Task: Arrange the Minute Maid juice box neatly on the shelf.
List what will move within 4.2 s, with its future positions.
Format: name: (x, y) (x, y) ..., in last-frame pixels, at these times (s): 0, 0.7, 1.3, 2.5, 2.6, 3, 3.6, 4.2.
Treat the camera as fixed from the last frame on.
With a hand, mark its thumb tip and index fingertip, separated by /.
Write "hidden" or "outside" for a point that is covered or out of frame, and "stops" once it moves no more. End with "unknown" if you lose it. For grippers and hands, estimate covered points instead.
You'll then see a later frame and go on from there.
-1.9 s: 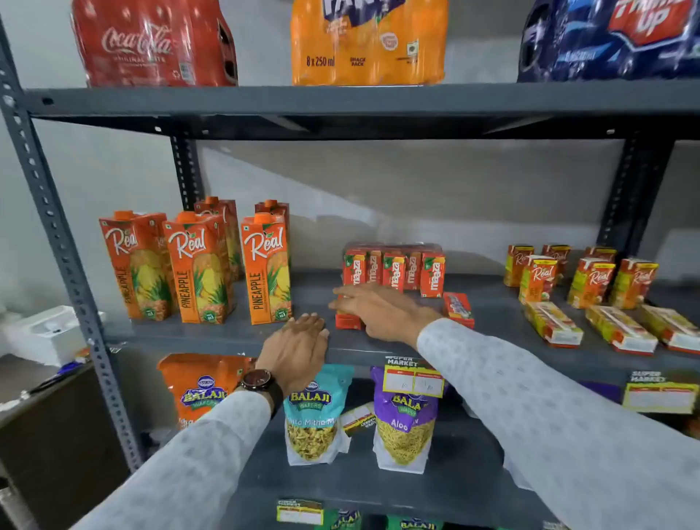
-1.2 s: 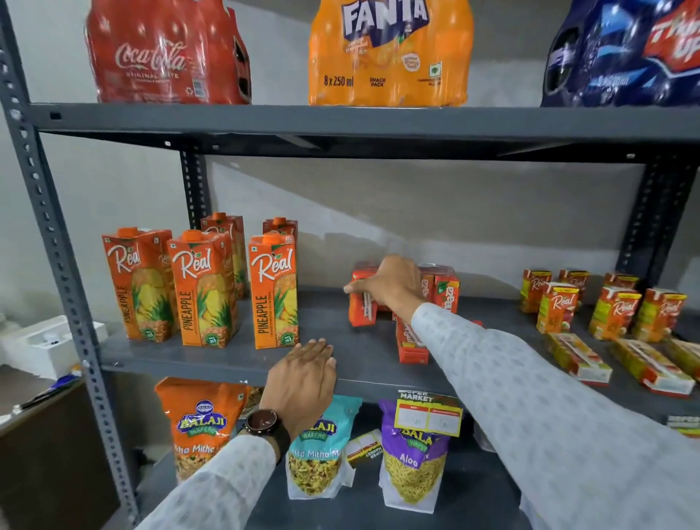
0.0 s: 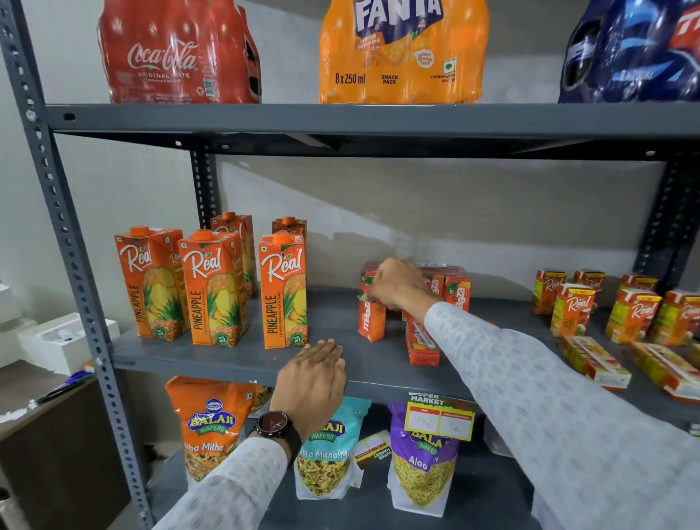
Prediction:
small red Maaza juice box: (422, 344) (425, 350) (425, 315) (415, 317) stops
small red Maaza juice box: (491, 341) (491, 341) (491, 341) (491, 341) (491, 341) (491, 348) (486, 289) (475, 318)
left hand: (339, 361)/(337, 350) (350, 347)/(344, 349) (348, 351)/(344, 338) stops
right hand: (360, 299)/(379, 296) (433, 351)/(406, 347) (405, 296)/(436, 307) (414, 318)/(426, 300) (418, 317)/(425, 297) (506, 348)/(464, 328) (460, 287)/(482, 301) (449, 313)/(485, 314)

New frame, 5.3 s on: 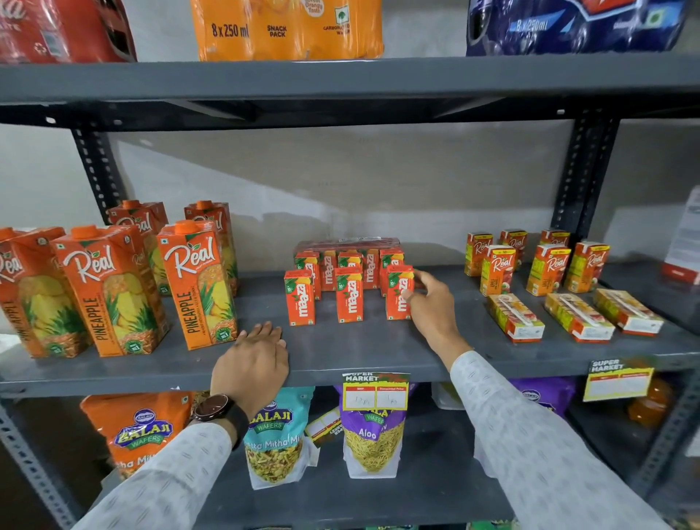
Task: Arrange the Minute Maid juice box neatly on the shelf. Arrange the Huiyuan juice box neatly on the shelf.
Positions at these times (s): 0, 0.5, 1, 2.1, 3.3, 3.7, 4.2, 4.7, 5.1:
small orange Real juice box: (628, 310) (628, 310) (628, 310) (644, 283) (657, 281) (670, 278) (684, 278) outside outside
small orange Real juice box: (579, 316) (579, 316) (579, 316) (579, 316) (579, 316) (579, 316) (579, 316) (586, 320) (632, 235)
left hand: (278, 344)/(275, 331) (310, 346)/(309, 342) (470, 326)/(458, 320) (469, 328)/(454, 316) (471, 328)/(459, 313) (473, 328)/(454, 314) (473, 327)/(461, 310) stops
right hand: (402, 284)/(409, 270) (483, 313)/(477, 288) (654, 306)/(607, 289) (614, 274)/(640, 281) (613, 288)/(652, 269) (606, 292)/(647, 283) (605, 291)/(635, 282) (614, 316)/(561, 311) (615, 231)/(623, 234)

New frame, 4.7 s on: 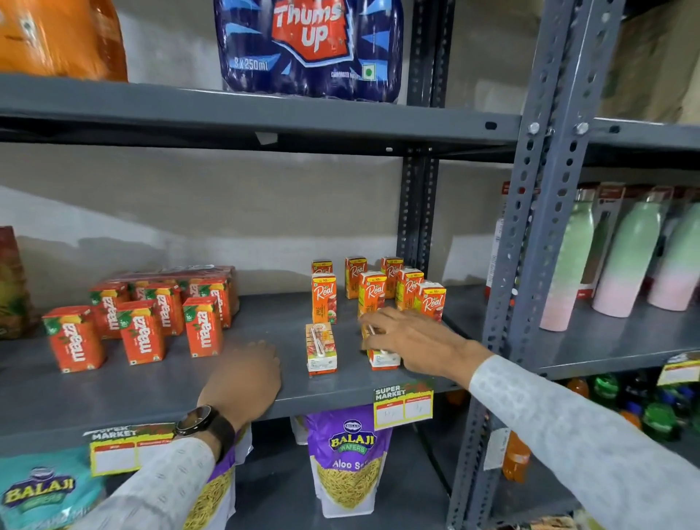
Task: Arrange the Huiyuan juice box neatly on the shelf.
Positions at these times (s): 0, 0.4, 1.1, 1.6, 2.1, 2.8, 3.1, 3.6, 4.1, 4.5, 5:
small orange Real juice box: (381, 348) (396, 267) (386, 311) stops
small orange Real juice box: (320, 348) (320, 348) (320, 348) (320, 348) (320, 348) (320, 348) (315, 322) (332, 306) (328, 314) (328, 312) (320, 317)
right hand: (404, 342)/(360, 339) (383, 263)/(400, 265) (367, 311)/(398, 297) (371, 314)/(400, 285) (362, 319)/(404, 290) (347, 341)/(303, 320) (336, 320)/(303, 298) (309, 307)/(339, 312) (305, 317)/(345, 303) (305, 318)/(344, 295) (312, 320)/(342, 286)

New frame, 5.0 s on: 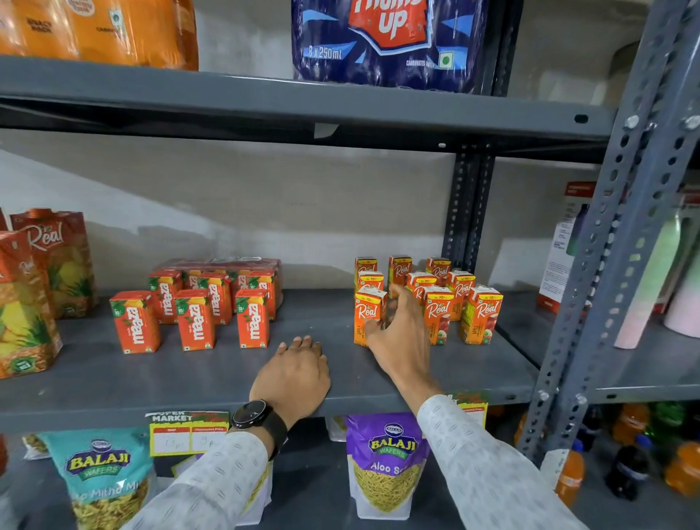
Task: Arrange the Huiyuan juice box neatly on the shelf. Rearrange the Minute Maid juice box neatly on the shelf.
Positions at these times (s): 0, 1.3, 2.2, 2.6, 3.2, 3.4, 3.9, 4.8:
small orange Real juice box: (481, 315) (483, 317) (459, 325) (456, 346) (456, 343) (453, 344) stops
small orange Real juice box: (436, 315) (436, 315) (434, 326) (427, 346) (427, 344) (422, 345) stops
small orange Real juice box: (370, 316) (378, 318) (403, 325) (391, 346) (394, 346) (390, 345) stops
left hand: (321, 357)/(317, 339) (375, 333)/(348, 305) (407, 336)/(396, 325) (399, 360)/(382, 345) (415, 368)/(403, 322) (424, 365)/(404, 324) (408, 360)/(381, 305) (318, 308)/(308, 282)
right hand: (361, 318)/(393, 285) (491, 317)/(514, 300) (460, 320)/(463, 305) (457, 345)/(459, 323) (442, 370)/(441, 325) (431, 366)/(436, 329) (440, 352)/(444, 307) (442, 289)/(443, 277)

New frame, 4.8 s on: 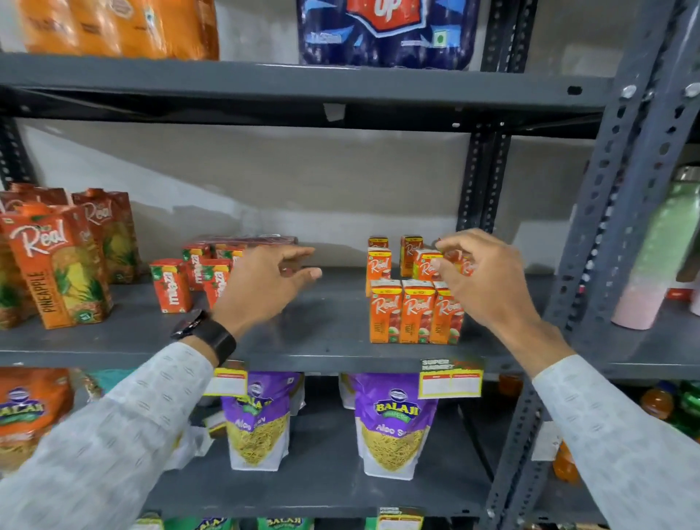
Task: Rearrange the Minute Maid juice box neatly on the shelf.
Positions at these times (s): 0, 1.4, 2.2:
small red Maaza juice box: (172, 285) (182, 285) (152, 314)
small red Maaza juice box: (215, 282) (216, 286) (189, 314)
small red Maaza juice box: hidden (237, 284) (206, 313)
left hand: (320, 271)/(313, 250) (183, 290)/(181, 274) (151, 316)/(155, 294)
right hand: (435, 258)/(438, 248) (243, 284)/(253, 268) (220, 309)/(225, 292)

